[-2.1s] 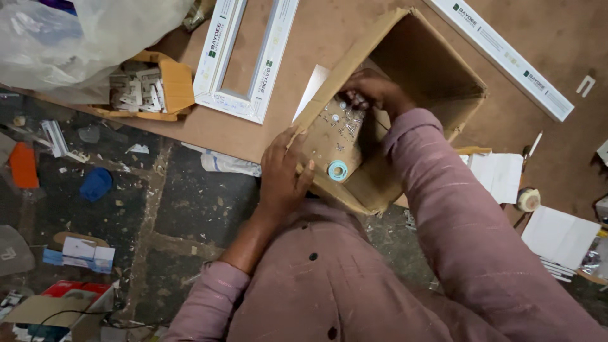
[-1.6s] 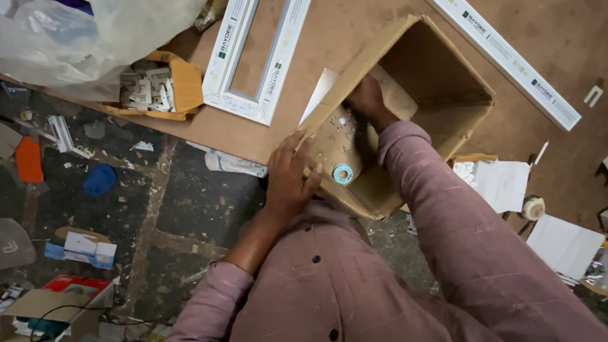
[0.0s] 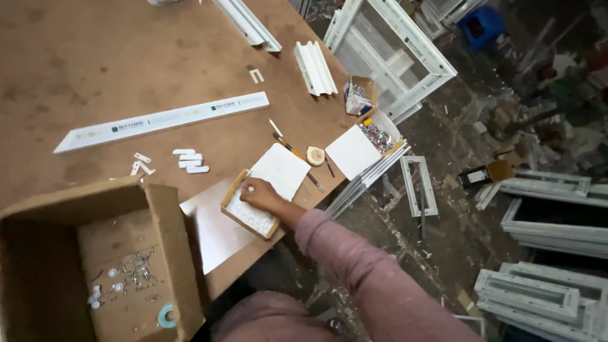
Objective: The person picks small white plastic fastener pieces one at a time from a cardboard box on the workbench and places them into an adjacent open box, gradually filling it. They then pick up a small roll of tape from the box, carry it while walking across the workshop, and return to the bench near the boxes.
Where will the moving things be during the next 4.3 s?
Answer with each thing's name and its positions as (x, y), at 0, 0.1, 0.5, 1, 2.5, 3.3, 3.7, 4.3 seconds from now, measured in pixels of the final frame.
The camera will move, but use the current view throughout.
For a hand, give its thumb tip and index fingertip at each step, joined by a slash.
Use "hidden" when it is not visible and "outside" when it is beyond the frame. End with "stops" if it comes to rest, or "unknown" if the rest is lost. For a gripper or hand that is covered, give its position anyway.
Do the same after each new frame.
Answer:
large brown cardboard box: hidden (103, 268) (110, 265) (80, 276) (70, 277) (75, 272) stops
small white plastic fastener caps: (97, 296) (97, 296) (97, 296) (97, 296) (97, 296) (94, 280) (92, 271) (91, 280)
right hand: (237, 196)/(241, 192) (238, 197)/(240, 190) (228, 175)/(230, 169) (92, 279)/(84, 269) (79, 287)/(86, 291) (83, 286)/(83, 268) (76, 283)/(84, 289) (95, 291)/(92, 279)

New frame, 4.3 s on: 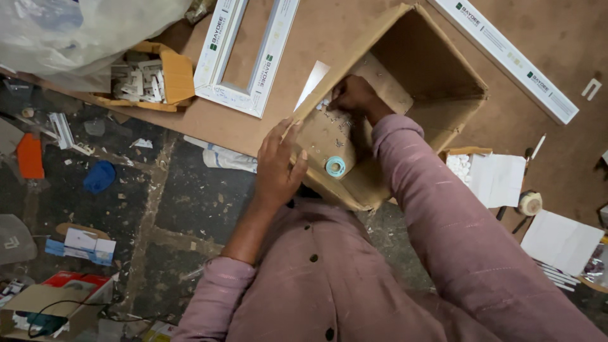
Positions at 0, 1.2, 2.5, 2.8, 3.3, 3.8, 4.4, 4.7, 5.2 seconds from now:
large brown cardboard box: (385, 106) (382, 108) (383, 110) (383, 111) (384, 115) stops
left hand: (305, 153)/(297, 121) (303, 153)/(297, 122) (304, 155)/(297, 125) (305, 147)/(296, 117) (300, 142)/(293, 110) stops
right hand: (325, 111)/(330, 102) (314, 94)/(318, 82) (316, 104)/(318, 88) (311, 98)/(311, 85) (308, 101)/(305, 87) (304, 98)/(304, 83) (306, 94)/(308, 85) (310, 96)/(310, 80) (321, 110)/(319, 90)

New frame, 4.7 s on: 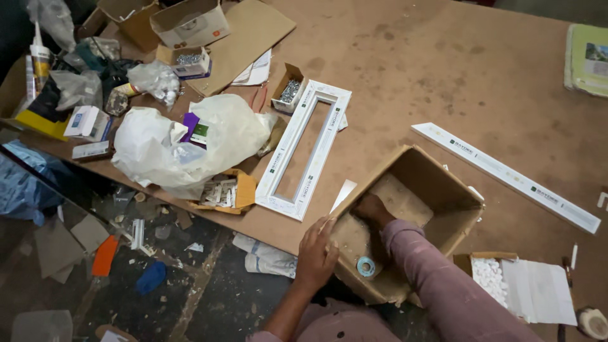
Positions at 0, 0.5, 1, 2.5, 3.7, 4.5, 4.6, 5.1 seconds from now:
large brown cardboard box: (401, 224) (403, 223) (386, 221) (390, 228) (393, 227) (391, 221) stops
small turquoise tape roll: (366, 267) (366, 267) (366, 267) (366, 267) (375, 227) (482, 250) (495, 251) (519, 268)
left hand: (335, 246)/(331, 219) (335, 244)/(330, 219) (331, 249)/(325, 224) (331, 251)/(329, 225) (296, 234)/(298, 218) (338, 238)/(336, 221) (343, 248)/(341, 231) (377, 287)/(377, 275)
right hand: (344, 209)/(344, 197) (353, 220)/(351, 205) (463, 204)/(467, 205) (512, 274)/(514, 273) (389, 247)/(385, 235) (486, 265)/(505, 252) (496, 266)/(513, 253) (513, 276)/(534, 267)

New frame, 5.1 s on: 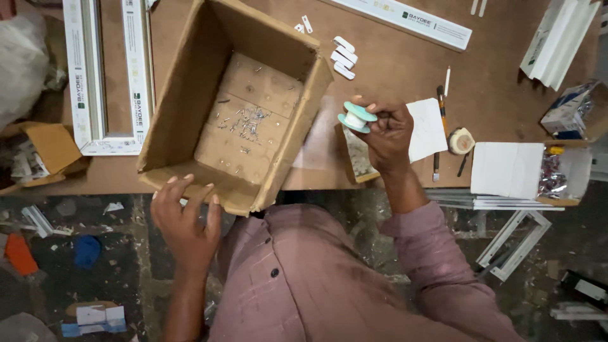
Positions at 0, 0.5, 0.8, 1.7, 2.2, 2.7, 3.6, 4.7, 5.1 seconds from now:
large brown cardboard box: (237, 105) (232, 103) (232, 102) (235, 105) (236, 104) (255, 99) stops
small turquoise tape roll: (356, 117) (374, 134) (380, 116) (366, 78) (344, 119) (280, 183) (99, 250) outside outside
left hand: (215, 197)/(208, 186) (231, 200)/(227, 189) (225, 202)/(221, 191) (202, 203)/(195, 194) (241, 191)/(236, 184) (272, 207)/(265, 193) (87, 267)/(91, 237) outside/(2, 252) outside
right hand: (354, 128)/(372, 110) (363, 140)/(385, 122) (367, 126)/(389, 108) (374, 82)/(377, 72) (344, 126)/(358, 114) (287, 185)/(285, 174) (117, 252)/(81, 252) outside outside

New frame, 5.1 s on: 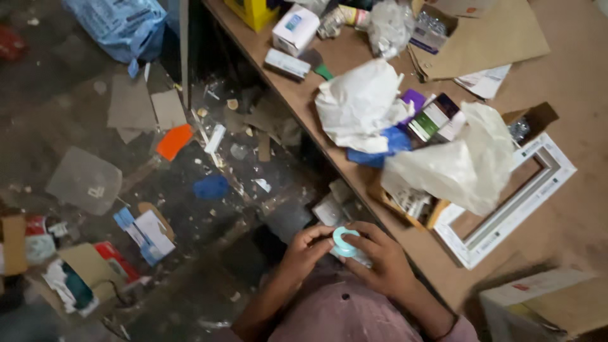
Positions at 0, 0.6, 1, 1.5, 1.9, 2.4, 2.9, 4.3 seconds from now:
small turquoise tape roll: (345, 241) (228, 176) (186, 123) (213, 77) (202, 82) (211, 79) (215, 63) (229, 43)
left hand: (330, 242)/(338, 235) (225, 183)/(234, 177) (184, 122)/(187, 120) (214, 76)/(207, 77) (204, 81)/(193, 82) (209, 77)/(201, 79) (217, 65)/(210, 63) (226, 33)/(228, 42)
right hand: (345, 263)/(343, 237) (223, 188)/(216, 164) (229, 112)/(225, 94) outside outside outside outside outside

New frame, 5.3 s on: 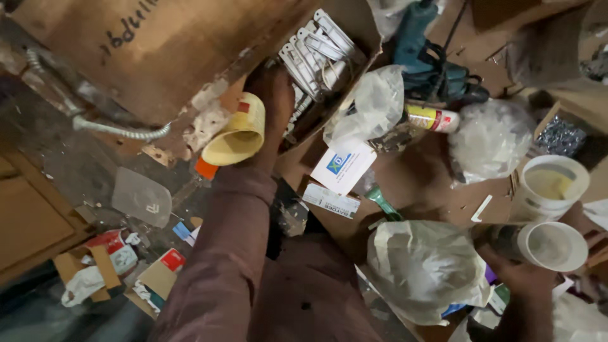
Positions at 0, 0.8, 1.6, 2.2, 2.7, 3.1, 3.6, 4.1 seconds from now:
pair of sealant tubes: (546, 217) (541, 180) (514, 166) (395, 100) (304, 96) (303, 64) (299, 77) (299, 77)
left hand: (289, 82)/(286, 79) (292, 83)/(284, 76) (288, 95)/(275, 84) (303, 104)/(286, 88) (277, 139)/(269, 129) (268, 138)/(260, 124) (272, 173)/(272, 162) (220, 201)/(219, 190)
right hand: (478, 245)/(497, 222) (487, 224)/(518, 182) (468, 212)/(473, 189) (399, 148)/(405, 56) (329, 87)/(283, 65) (287, 83)/(271, 66) (278, 178)/(274, 163) (258, 126)/(256, 113)

